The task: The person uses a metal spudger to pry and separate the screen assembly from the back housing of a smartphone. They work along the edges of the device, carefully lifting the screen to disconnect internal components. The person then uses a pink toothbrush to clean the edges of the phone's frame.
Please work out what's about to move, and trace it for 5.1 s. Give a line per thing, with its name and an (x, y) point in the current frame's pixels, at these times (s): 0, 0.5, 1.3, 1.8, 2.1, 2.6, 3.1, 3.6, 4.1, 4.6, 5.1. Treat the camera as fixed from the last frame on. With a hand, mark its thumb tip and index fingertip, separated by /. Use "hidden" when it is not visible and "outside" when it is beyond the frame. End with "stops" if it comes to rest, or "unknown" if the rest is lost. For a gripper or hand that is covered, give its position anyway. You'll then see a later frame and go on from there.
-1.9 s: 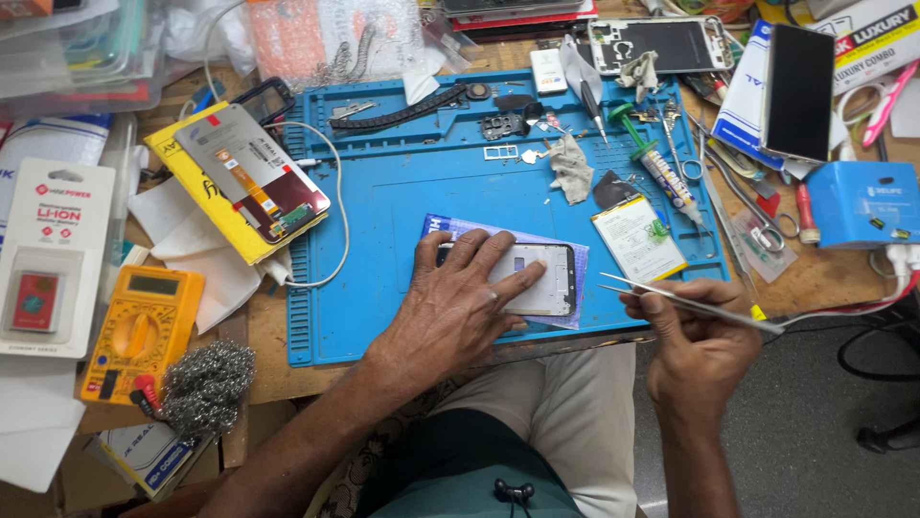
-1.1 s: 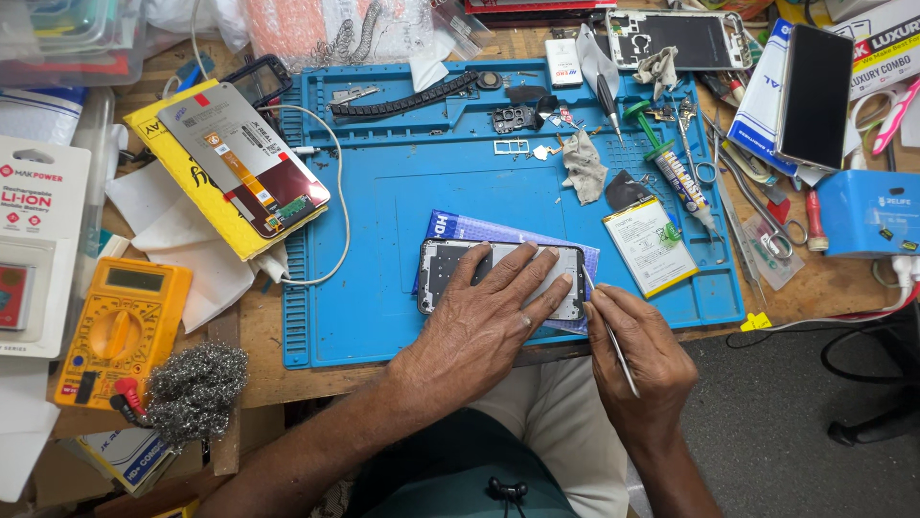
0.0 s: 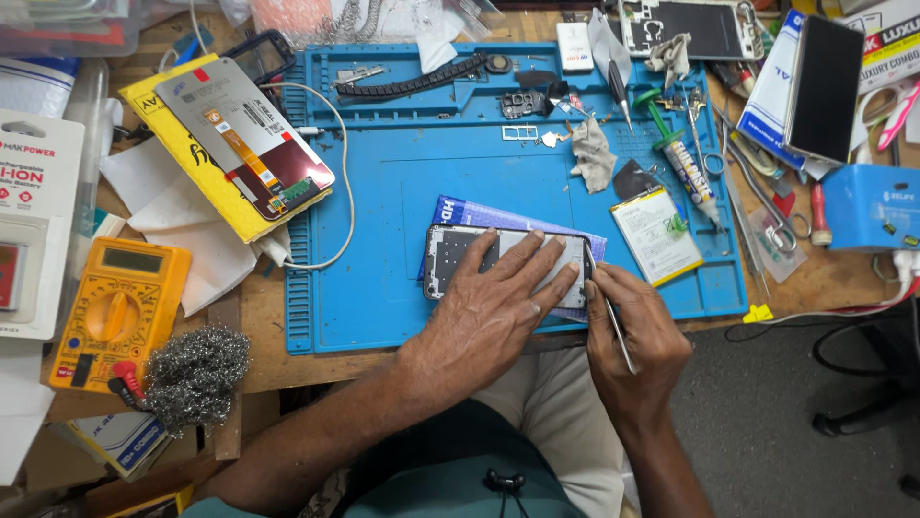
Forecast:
metal tweezers: (611, 317) (615, 310) (621, 311) (617, 312) (630, 302) (641, 300) (637, 299) (641, 308) (632, 307) (618, 308) (676, 314)
right hand: (592, 291)/(602, 275) (598, 283)/(603, 272) (603, 283)/(607, 274) (598, 281)/(605, 274) (610, 272)/(617, 264) (618, 276)/(618, 263) (613, 276)/(614, 261) (617, 280)/(619, 265) (607, 280)/(616, 265) (594, 284)/(604, 269) (656, 288)/(649, 275)

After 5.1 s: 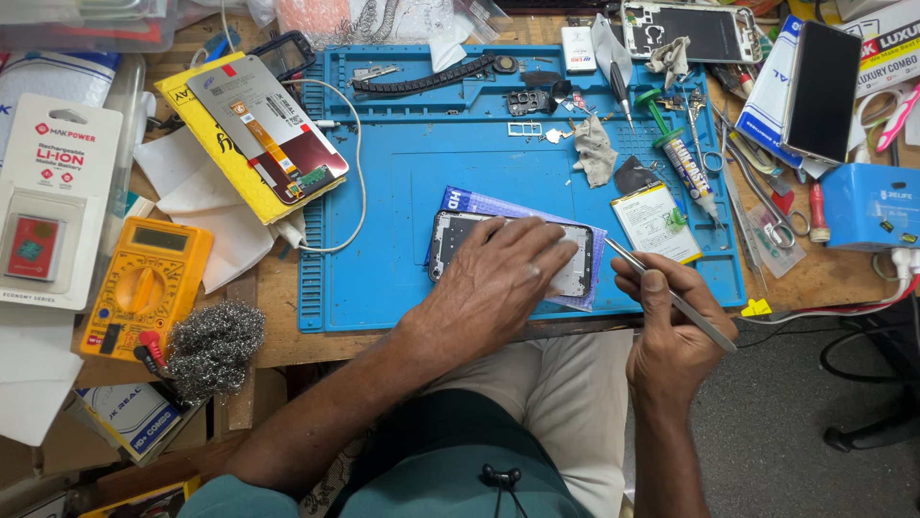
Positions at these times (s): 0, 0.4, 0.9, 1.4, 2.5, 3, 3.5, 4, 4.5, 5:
metal tweezers: (671, 295) (699, 319) (710, 334) (677, 379) (613, 256) (632, 241) (635, 232) (637, 206) (608, 269) (602, 272)
smartphone frame: (512, 255) (512, 258) (508, 252) (508, 252) (497, 238) stops
left hand: (547, 290)/(570, 243) (584, 229)/(583, 231) (568, 218)/(569, 211) (568, 373)/(563, 349) (546, 279)/(556, 224) (548, 281)/(556, 227) (552, 283)/(559, 230) stops
right hand: (652, 270)/(645, 259) (691, 295)/(680, 283) (699, 313)/(690, 300) (660, 362)/(642, 350) (583, 231)/(589, 216) (589, 224)/(594, 213) (588, 219)/(595, 209) (591, 204)/(596, 201) (578, 238)/(588, 226) (574, 242)/(576, 229)

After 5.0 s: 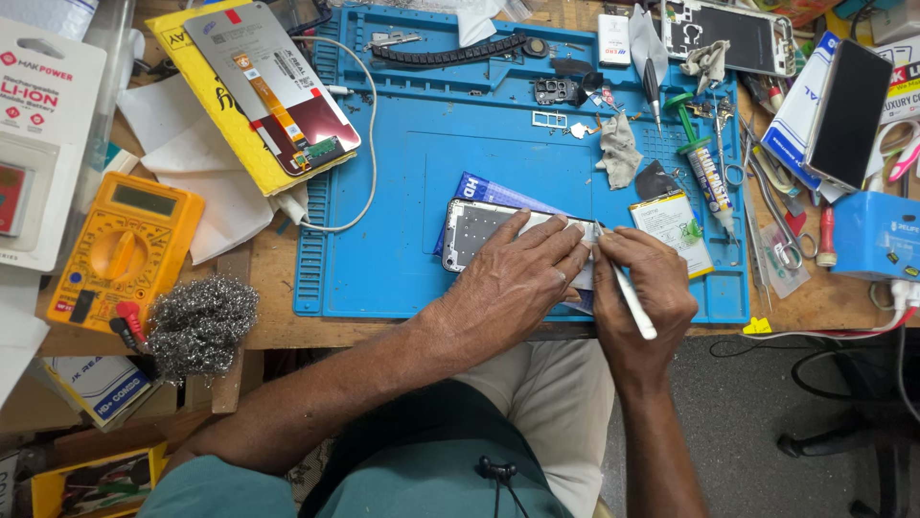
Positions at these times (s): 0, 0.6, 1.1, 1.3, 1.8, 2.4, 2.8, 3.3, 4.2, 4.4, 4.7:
metal tweezers: (625, 285) (681, 244) (670, 252) (663, 247) (659, 245) (682, 232) (682, 237) (671, 238) (656, 224) (662, 215) (671, 214)
right hand: (598, 250)/(604, 238) (634, 220)/(639, 218) (626, 228)/(633, 224) (616, 223)/(624, 218) (616, 221)/(623, 217) (630, 216)/(633, 213) (634, 219)/(637, 216) (621, 220)/(626, 214) (613, 213)/(625, 207) stops

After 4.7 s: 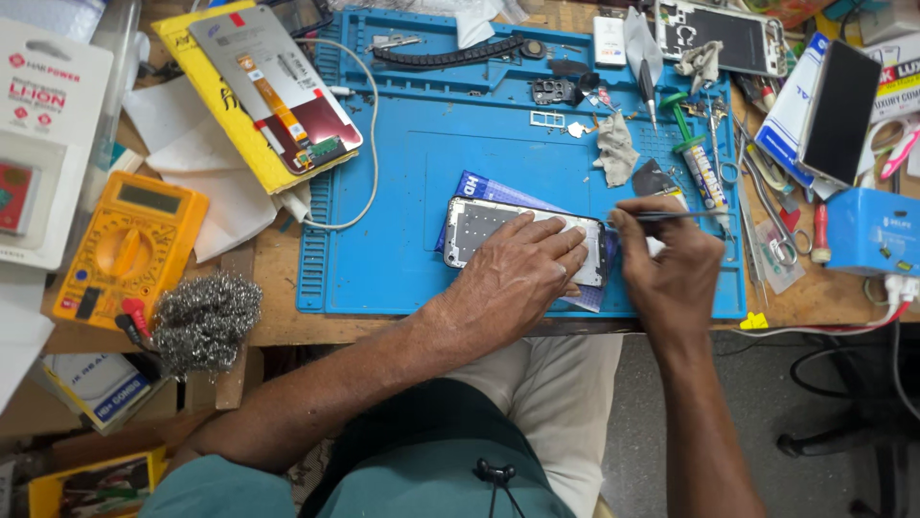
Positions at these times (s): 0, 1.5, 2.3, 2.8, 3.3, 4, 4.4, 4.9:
metal tweezers: (668, 214) (664, 301) (685, 319) (655, 329) (640, 320) (645, 304) (662, 306) (661, 302)
left hand: (575, 294)/(580, 251) (559, 305)/(581, 267) (567, 295)/(586, 248) (572, 293)/(585, 245) (569, 295)/(580, 245) (567, 292)/(578, 248) (570, 294)/(576, 247) (567, 284)/(561, 254)
right hand: (615, 210)/(624, 204) (618, 277)/(626, 271) (641, 288)/(652, 274) (617, 290)/(628, 279) (609, 280)/(621, 268) (612, 269)/(619, 259) (624, 273)/(633, 257) (622, 267)/(629, 255)

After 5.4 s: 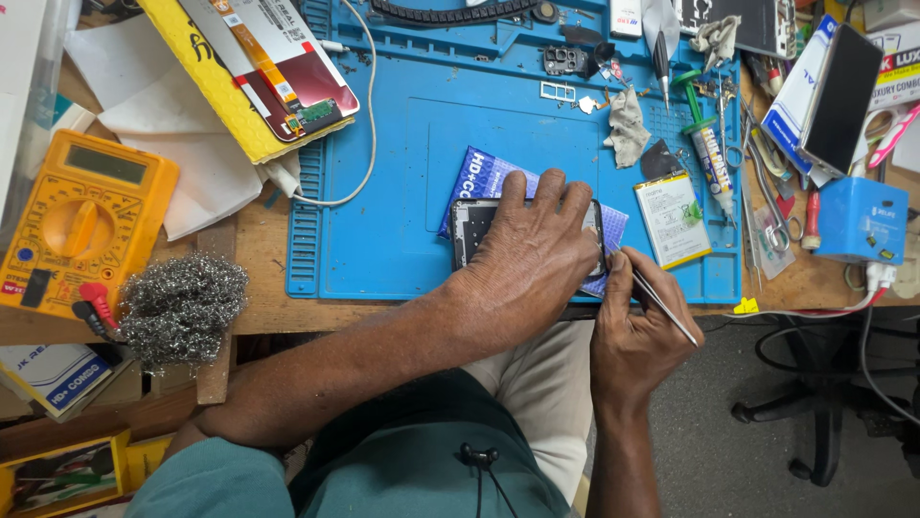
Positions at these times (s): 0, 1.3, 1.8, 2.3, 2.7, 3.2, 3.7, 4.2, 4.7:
metal tweezers: (654, 295) (650, 269) (652, 270) (650, 271) (644, 264) (640, 242) (641, 248) (646, 229) (643, 238)
left hand: (562, 274)/(557, 250) (556, 269)/(553, 247) (558, 269)/(551, 244) (555, 266)/(551, 242) (556, 263)/(548, 246) (555, 271)/(550, 245) (556, 274)/(548, 250) (572, 285)/(567, 251) (484, 289)/(475, 206)
right hand: (622, 259)/(628, 251) (612, 234)/(621, 224) (613, 232)/(620, 222) (609, 235)/(619, 223) (607, 229)/(613, 220) (604, 214)/(612, 203) (606, 214)/(613, 204) (607, 206)/(613, 194) (603, 210)/(609, 195)

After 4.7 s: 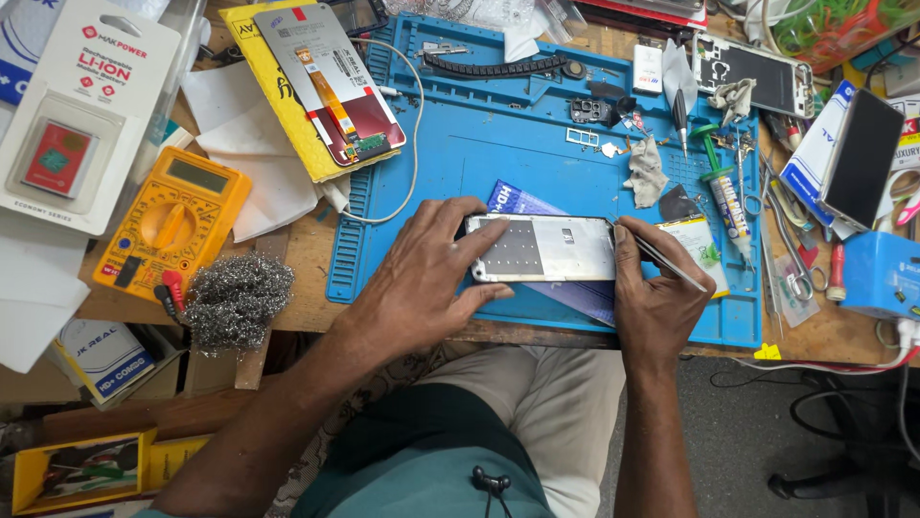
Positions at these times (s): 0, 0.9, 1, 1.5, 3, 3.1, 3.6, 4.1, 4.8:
metal tweezers: (660, 258) (647, 251) (662, 249) (648, 247) (620, 242) (626, 253) (581, 278) (603, 275) (594, 272)
left hand: (506, 295)/(502, 220) (498, 303)/(488, 196) (496, 303)/(487, 198) (496, 305)/(489, 200) (494, 309)/(488, 203) (495, 309)/(488, 202) (496, 310)/(490, 204) (495, 309)/(489, 206) (497, 309)/(488, 213)
right hand: (621, 230)/(628, 217) (605, 225)/(613, 211) (619, 223)/(625, 212) (606, 225)/(614, 213) (572, 224)/(580, 210) (583, 226)/(590, 211) (553, 242)/(557, 227) (563, 243)/(573, 228) (560, 238)/(573, 225)

